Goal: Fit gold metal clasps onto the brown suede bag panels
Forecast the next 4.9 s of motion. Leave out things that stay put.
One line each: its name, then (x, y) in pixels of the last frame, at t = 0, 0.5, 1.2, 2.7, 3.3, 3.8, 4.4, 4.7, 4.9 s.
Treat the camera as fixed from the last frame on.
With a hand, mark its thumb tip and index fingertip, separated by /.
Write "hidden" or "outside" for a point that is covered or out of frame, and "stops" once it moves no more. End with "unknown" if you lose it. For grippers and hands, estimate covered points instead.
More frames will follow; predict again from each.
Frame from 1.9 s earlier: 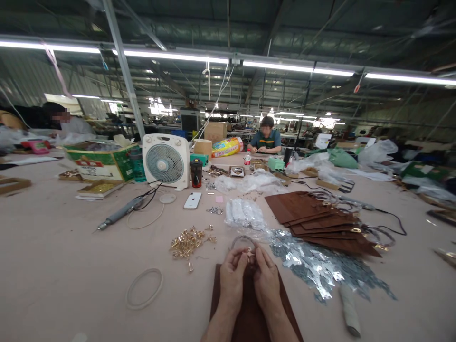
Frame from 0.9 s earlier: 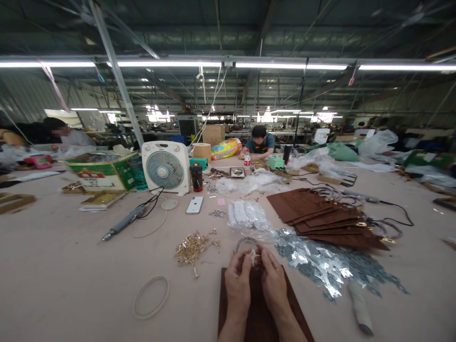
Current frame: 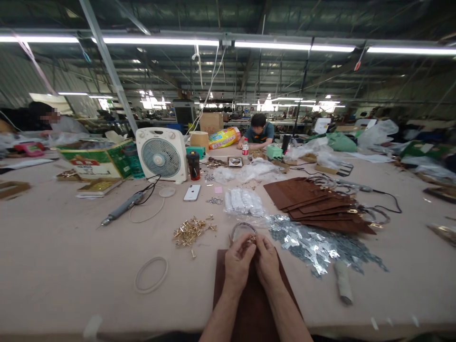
brown suede bag panel: (254, 304) (254, 304) (254, 304) (254, 304) (254, 304) (254, 304) (234, 334) stops
gold twist clasp: (253, 238) (241, 237) (242, 238) (249, 241) (248, 245) (248, 241) (257, 238) (260, 241) (261, 243)
left hand: (256, 246)/(251, 234) (238, 239)/(238, 231) (240, 242)/(241, 235) (248, 245)/(251, 239) (243, 244)/(245, 235) (214, 258)/(209, 246) (219, 255)/(218, 254) (221, 255)/(225, 247) (220, 255)/(224, 247)
right hand: (258, 237)/(254, 239) (252, 239)/(253, 231) (247, 240)/(245, 238) (253, 238)/(249, 242) (250, 241)/(245, 237) (251, 242)/(250, 233) (259, 240)/(260, 231) (263, 242)/(263, 233) (265, 244)/(264, 233)

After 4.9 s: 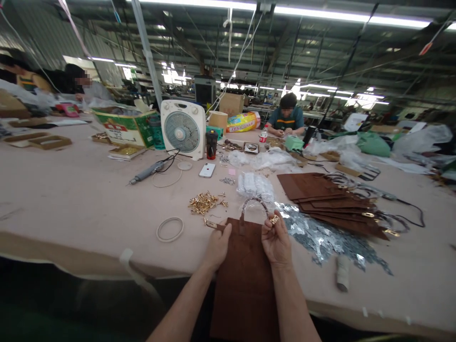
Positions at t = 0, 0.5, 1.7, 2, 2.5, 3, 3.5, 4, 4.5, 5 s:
brown suede bag panel: (246, 280) (253, 280) (248, 282) (249, 282) (250, 280) (249, 277) (250, 279) (249, 279) (246, 273) (239, 273)
gold twist clasp: (273, 220) (286, 234) (259, 234) (257, 234) (260, 234) (256, 233) (256, 234) (256, 234) (258, 236) (250, 238)
left hand: (233, 223)/(237, 219) (233, 223)/(236, 219) (231, 225)/(233, 218) (232, 225)/(234, 219) (238, 223)/(243, 221) (237, 225)/(246, 226) (237, 224)/(243, 228) unknown
right hand: (277, 221)/(277, 213) (288, 236)/(288, 227) (264, 237)/(259, 231) (262, 238)/(256, 230) (263, 238)/(257, 228) (262, 238)/(254, 230) (260, 238)/(252, 229) (261, 239)/(257, 230) (262, 248)/(250, 234) (256, 244)/(253, 231)

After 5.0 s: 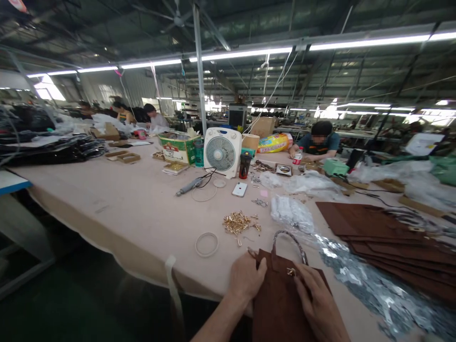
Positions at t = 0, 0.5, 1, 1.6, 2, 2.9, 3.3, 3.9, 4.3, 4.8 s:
brown suede bag panel: (283, 311) (278, 293) (277, 295) (287, 329) (293, 324) (290, 324) stops
small gold strap fitting: hidden hidden (258, 227) (284, 249) (279, 259) (276, 260) (272, 263) stops
left hand: (265, 259)/(265, 261) (261, 259)/(260, 262) (256, 254)/(258, 259) (263, 252)/(267, 253) (265, 254)/(267, 249) (265, 255)/(268, 251) (264, 256)/(267, 252) (264, 256)/(268, 246) (269, 263)/(274, 260) (267, 262)/(272, 261)
right hand: (299, 280)/(293, 264) (262, 224)/(258, 224) (256, 229)/(257, 228) (285, 249)/(285, 245) (281, 261)/(282, 259) (275, 262)/(274, 257) (270, 263)/(268, 261) stops

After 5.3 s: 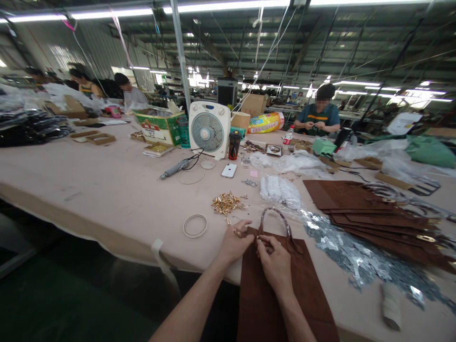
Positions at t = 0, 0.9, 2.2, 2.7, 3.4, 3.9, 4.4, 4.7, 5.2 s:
brown suede bag panel: (274, 293) (270, 285) (282, 285) (281, 295) (279, 300) (280, 300) (285, 302) (281, 299) (278, 297)
small gold strap fitting: hidden hidden hidden (316, 236) (313, 251) (310, 248) (307, 247) (304, 249) (302, 247)
left hand: (250, 237)/(254, 224) (247, 236)/(254, 227) (250, 232)/(251, 237) (248, 220)/(248, 215) (296, 246)/(298, 243) (322, 242)/(316, 243) (299, 251)/(291, 236) (301, 270)/(284, 236) (301, 265)/(283, 236)
right hand: (258, 239)/(258, 239) (253, 240)/(252, 238) (233, 221)/(233, 219) (316, 234)/(310, 229) (317, 254)/(312, 248) (303, 257)/(299, 251) (308, 248)/(304, 244) (306, 249)/(303, 244) (303, 248)/(301, 246)

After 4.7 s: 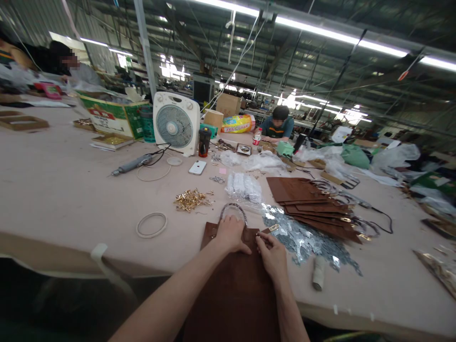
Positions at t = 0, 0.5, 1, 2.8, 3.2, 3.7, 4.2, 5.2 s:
brown suede bag panel: (234, 285) (232, 285) (230, 283) (229, 277) (228, 276) stops
left hand: (253, 255)/(242, 228) (254, 252)/(242, 228) (253, 249)/(242, 229) (196, 204)/(214, 204) (214, 230)/(218, 225) (233, 243)/(233, 228) (232, 247)/(229, 231) (231, 236)/(230, 233)
right hand: (258, 236)/(257, 233) (255, 236)/(255, 235) (252, 237)/(251, 233) (269, 244)/(269, 230) (258, 237)/(275, 229) (255, 237)/(260, 231) (237, 228)/(234, 226) (238, 228)/(237, 227)

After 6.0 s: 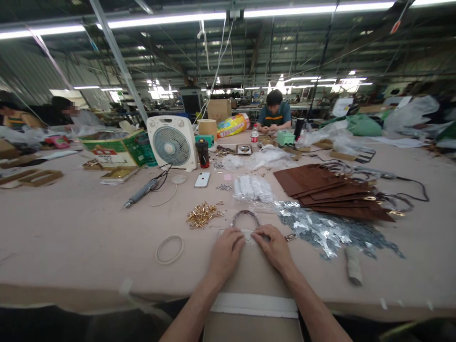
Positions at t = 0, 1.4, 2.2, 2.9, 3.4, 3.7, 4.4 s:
silver metal backing plate: hidden hidden (309, 224) (277, 237) (270, 240) stops
left hand: (242, 239)/(246, 238) (244, 237)/(248, 235) (275, 253)/(272, 240) (276, 246)/(271, 242) (280, 253)/(269, 238) (280, 252)/(268, 238) (276, 246)/(272, 237)
right hand: (254, 235)/(253, 235) (309, 220)/(306, 216) (311, 223)/(310, 222) (281, 231)/(279, 227) (274, 238)/(273, 238) (270, 239)/(270, 238) (275, 239)/(273, 235)

